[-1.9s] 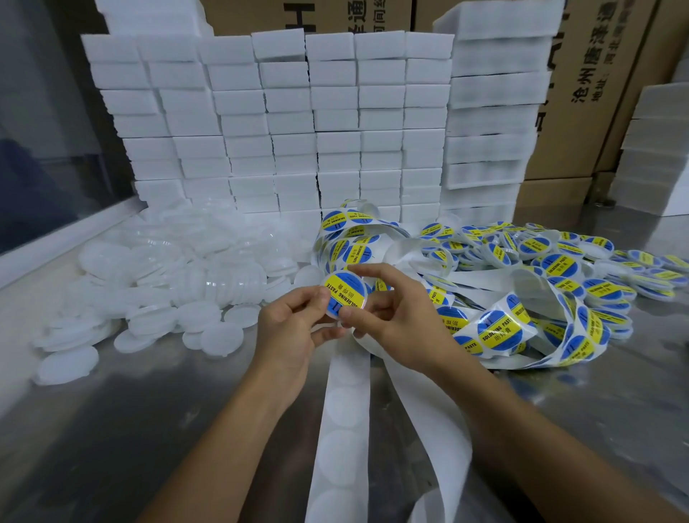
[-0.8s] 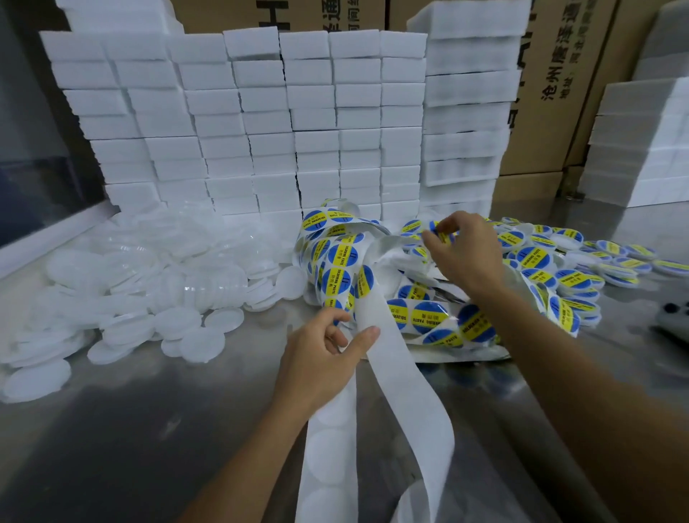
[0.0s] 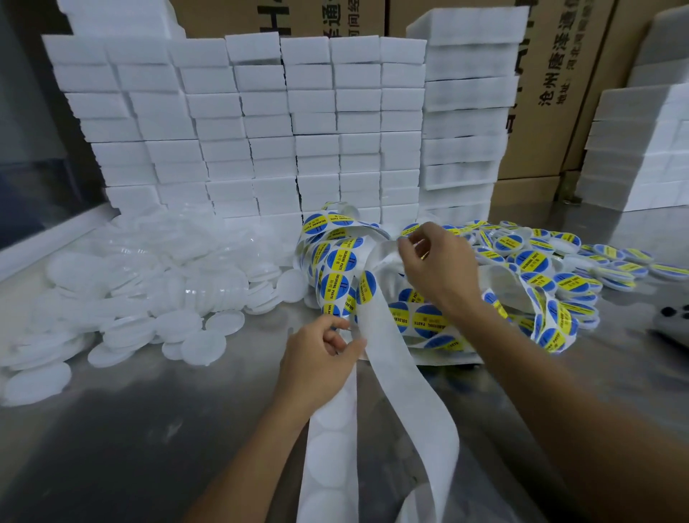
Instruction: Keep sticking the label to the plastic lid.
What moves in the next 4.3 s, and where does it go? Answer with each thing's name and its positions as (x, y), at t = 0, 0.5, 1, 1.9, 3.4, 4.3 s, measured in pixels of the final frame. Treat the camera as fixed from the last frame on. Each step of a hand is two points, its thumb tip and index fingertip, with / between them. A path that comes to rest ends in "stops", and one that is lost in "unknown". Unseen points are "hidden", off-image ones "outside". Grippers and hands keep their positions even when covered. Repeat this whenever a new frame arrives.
long white backing strip of labels: (381, 329) (370, 324) (348, 335) (352, 335) (431, 386) (431, 386)
round white plastic lid: hidden hidden hidden hidden (335, 311) (326, 294)
round blue and yellow label: (366, 287) (361, 272) (344, 285) (349, 276) (348, 290) (355, 261)
left hand: (363, 336)/(352, 329) (357, 318)/(353, 323) (339, 305)/(350, 298) (343, 322)/(325, 329) (346, 312)/(335, 281) (314, 302)/(309, 295)
right hand: (403, 235)/(409, 244) (367, 300)/(356, 258) (345, 305)/(347, 280) (360, 282)/(360, 273) (341, 298)/(366, 245) (377, 262)/(372, 253)

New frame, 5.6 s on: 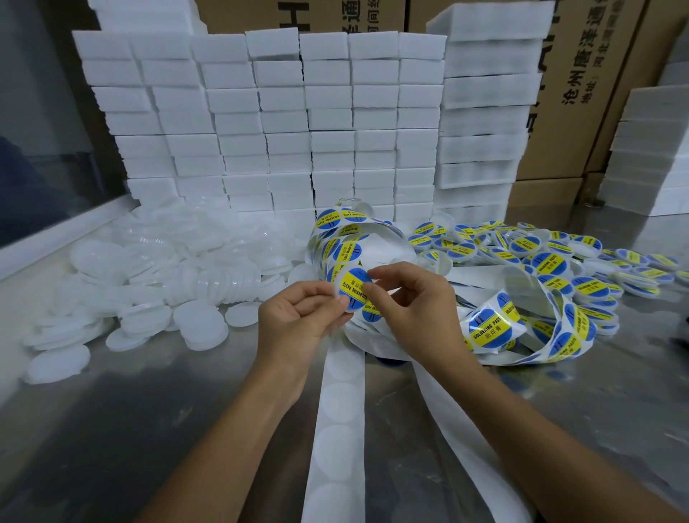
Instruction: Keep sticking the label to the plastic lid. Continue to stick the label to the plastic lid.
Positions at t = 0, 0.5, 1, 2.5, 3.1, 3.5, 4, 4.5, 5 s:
long white backing strip of labels: (431, 372) (431, 372) (431, 372) (431, 372) (431, 372) (431, 372) (457, 322) (387, 320) (353, 324)
round white plastic lid: (351, 288) (349, 283) (360, 293) (357, 303) hidden hidden hidden hidden hidden
round blue and yellow label: (354, 288) (349, 282) (360, 293) (357, 303) hidden hidden hidden hidden hidden
round blue and yellow label: hidden hidden hidden hidden (440, 286) (440, 286) (434, 289) (384, 285) (352, 280)
left hand: (346, 297)/(338, 290) (333, 293)/(332, 283) (342, 292)/(351, 279) (340, 290)/(344, 287) (376, 325)/(380, 322) (372, 321)/(378, 324) (371, 321)/(378, 325) (377, 313)/(380, 300) (342, 301)/(344, 293)
right hand: (365, 283)/(367, 275) (343, 297)/(356, 269) (355, 280)/(374, 295) (340, 320)/(348, 284) (472, 218)/(480, 226) (474, 258)/(464, 259) (430, 259)/(437, 256) (387, 323)/(375, 244) (361, 295)/(358, 286)

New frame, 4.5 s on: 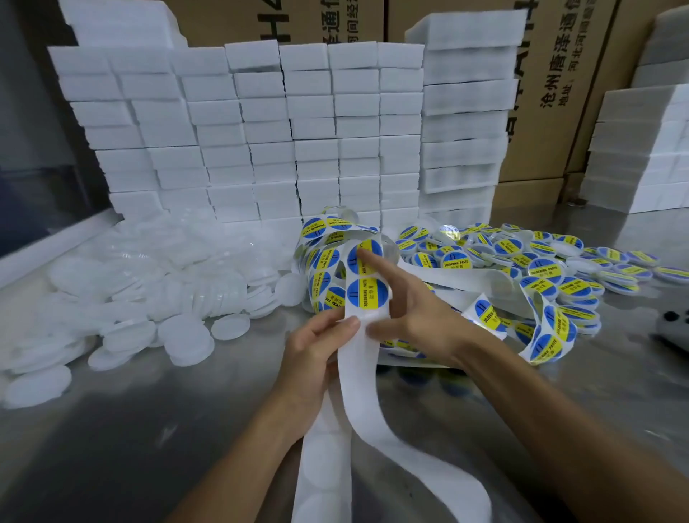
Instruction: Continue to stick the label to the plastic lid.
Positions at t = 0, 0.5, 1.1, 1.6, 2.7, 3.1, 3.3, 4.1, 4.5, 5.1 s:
long white backing strip of labels: (361, 334) (329, 338) (329, 338) (327, 334) (329, 342) stops
round white plastic lid: (230, 327) (230, 327) (230, 327) (230, 327) (229, 327) (292, 304) (306, 298) (317, 301) (323, 301) (326, 302)
round blue and yellow label: (368, 293) (336, 289) (338, 291) (333, 294) (338, 288) (343, 275) (346, 281) (340, 287) (328, 299) (328, 300)
left hand: (360, 322)/(365, 309) (326, 311)/(329, 303) (330, 318)/(336, 308) (319, 328)/(305, 337) (276, 339)/(273, 346) (270, 298)/(282, 306) (277, 290)/(294, 298) (307, 308)/(297, 298) (313, 307)/(303, 296) (316, 309)/(305, 295)
right hand: (372, 331)/(357, 252) (345, 305)/(342, 295) (351, 303)/(353, 305) (347, 295)/(344, 293) (342, 301)/(343, 298) (344, 296)/(351, 285) (334, 306)/(354, 287) (350, 290)/(350, 286) (342, 301)/(342, 296) (346, 301)/(345, 297)

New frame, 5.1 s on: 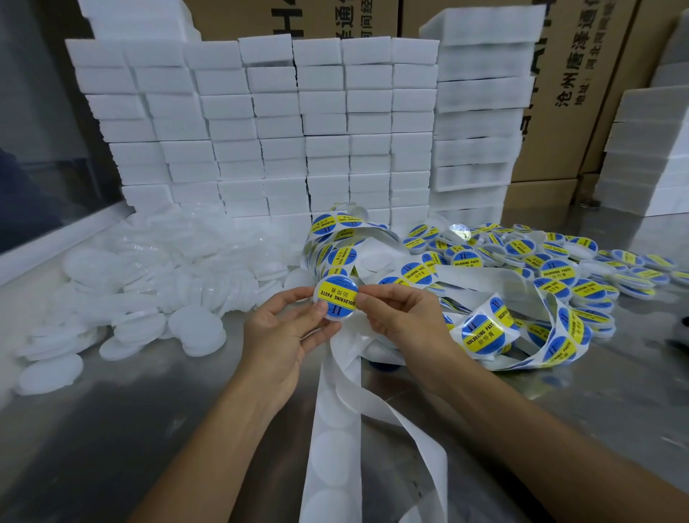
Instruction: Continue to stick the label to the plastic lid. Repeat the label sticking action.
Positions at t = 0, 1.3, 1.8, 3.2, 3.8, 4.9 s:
long white backing strip of labels: (349, 341) (349, 341) (349, 341) (349, 341) (370, 330) (363, 325)
round white plastic lid: (336, 298) (358, 297) (359, 300) (357, 301) (444, 245) hidden
round blue and yellow label: (338, 297) (358, 296) (358, 300) (353, 304) (442, 246) hidden
left hand: (326, 304)/(315, 291) (342, 303)/(340, 279) (345, 305)/(352, 282) (330, 292)/(338, 288) (333, 346)/(339, 319) (324, 350)/(346, 333)
right hand: (356, 298)/(355, 293) (375, 279)/(368, 286) (359, 282)/(370, 299) (339, 318)/(343, 287) (421, 245)/(432, 244) (397, 269)/(405, 258)

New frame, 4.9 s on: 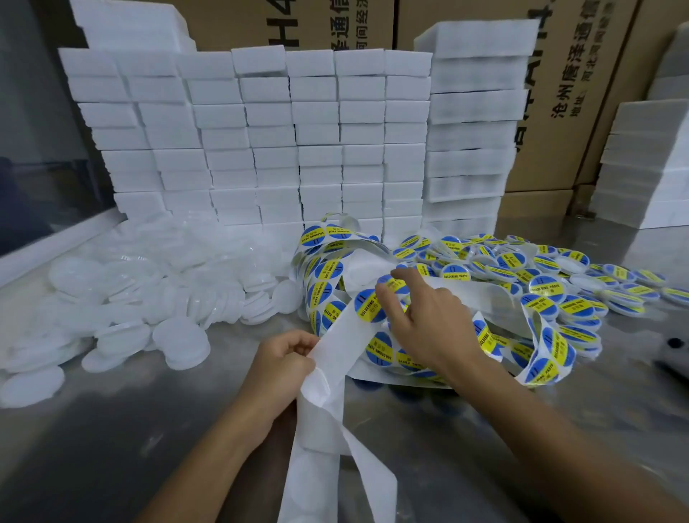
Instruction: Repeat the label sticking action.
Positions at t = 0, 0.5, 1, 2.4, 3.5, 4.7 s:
long white backing strip of labels: (342, 345) (349, 342) (345, 367) (360, 372) stops
round white plastic lid: (178, 335) (178, 335) (178, 335) (178, 335) (258, 324) (302, 314)
round blue and yellow label: (371, 305) (375, 281) (342, 317) (358, 304) (348, 297) (363, 300)
left hand: (307, 366)/(328, 350) (345, 351)/(354, 343) (331, 332)/(335, 323) (307, 325)/(290, 341) (268, 320)/(274, 325) (290, 323)/(290, 308)
right hand: (380, 287)/(391, 274) (372, 325)/(373, 260) (341, 334)/(341, 309) (365, 304)/(356, 302) (361, 312)/(354, 296) (376, 305)/(373, 296)

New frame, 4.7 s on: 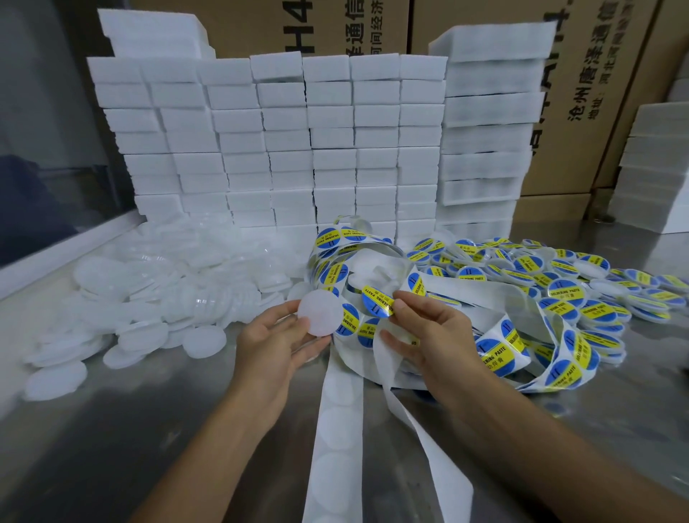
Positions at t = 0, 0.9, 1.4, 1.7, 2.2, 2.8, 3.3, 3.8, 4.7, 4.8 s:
round white plastic lid: (320, 313) (328, 332) (330, 313) (345, 319) (348, 322) (359, 323) (362, 321) (371, 332) (356, 338) (358, 337)
round blue and yellow label: (378, 302) (362, 320) (362, 307) (353, 317) (350, 322) (361, 323) (362, 321) (371, 332) (355, 338) (357, 337)
left hand: (306, 323)/(306, 308) (319, 320)/(332, 312) (318, 319)/(318, 312) (331, 325)/(328, 316) (335, 325)/(332, 316) (348, 334)/(342, 324) (356, 333)/(347, 333) (365, 340)/(355, 341) (344, 330)/(343, 319) (345, 326)/(344, 318)
right hand: (392, 306)/(389, 297) (370, 317)/(372, 313) (375, 311)/(375, 309) (366, 317)/(367, 311) (363, 319)/(365, 314) (362, 318)/(370, 322) (363, 316)/(364, 305) (371, 307)/(388, 328) (358, 330)/(359, 311) (359, 329)/(362, 309)

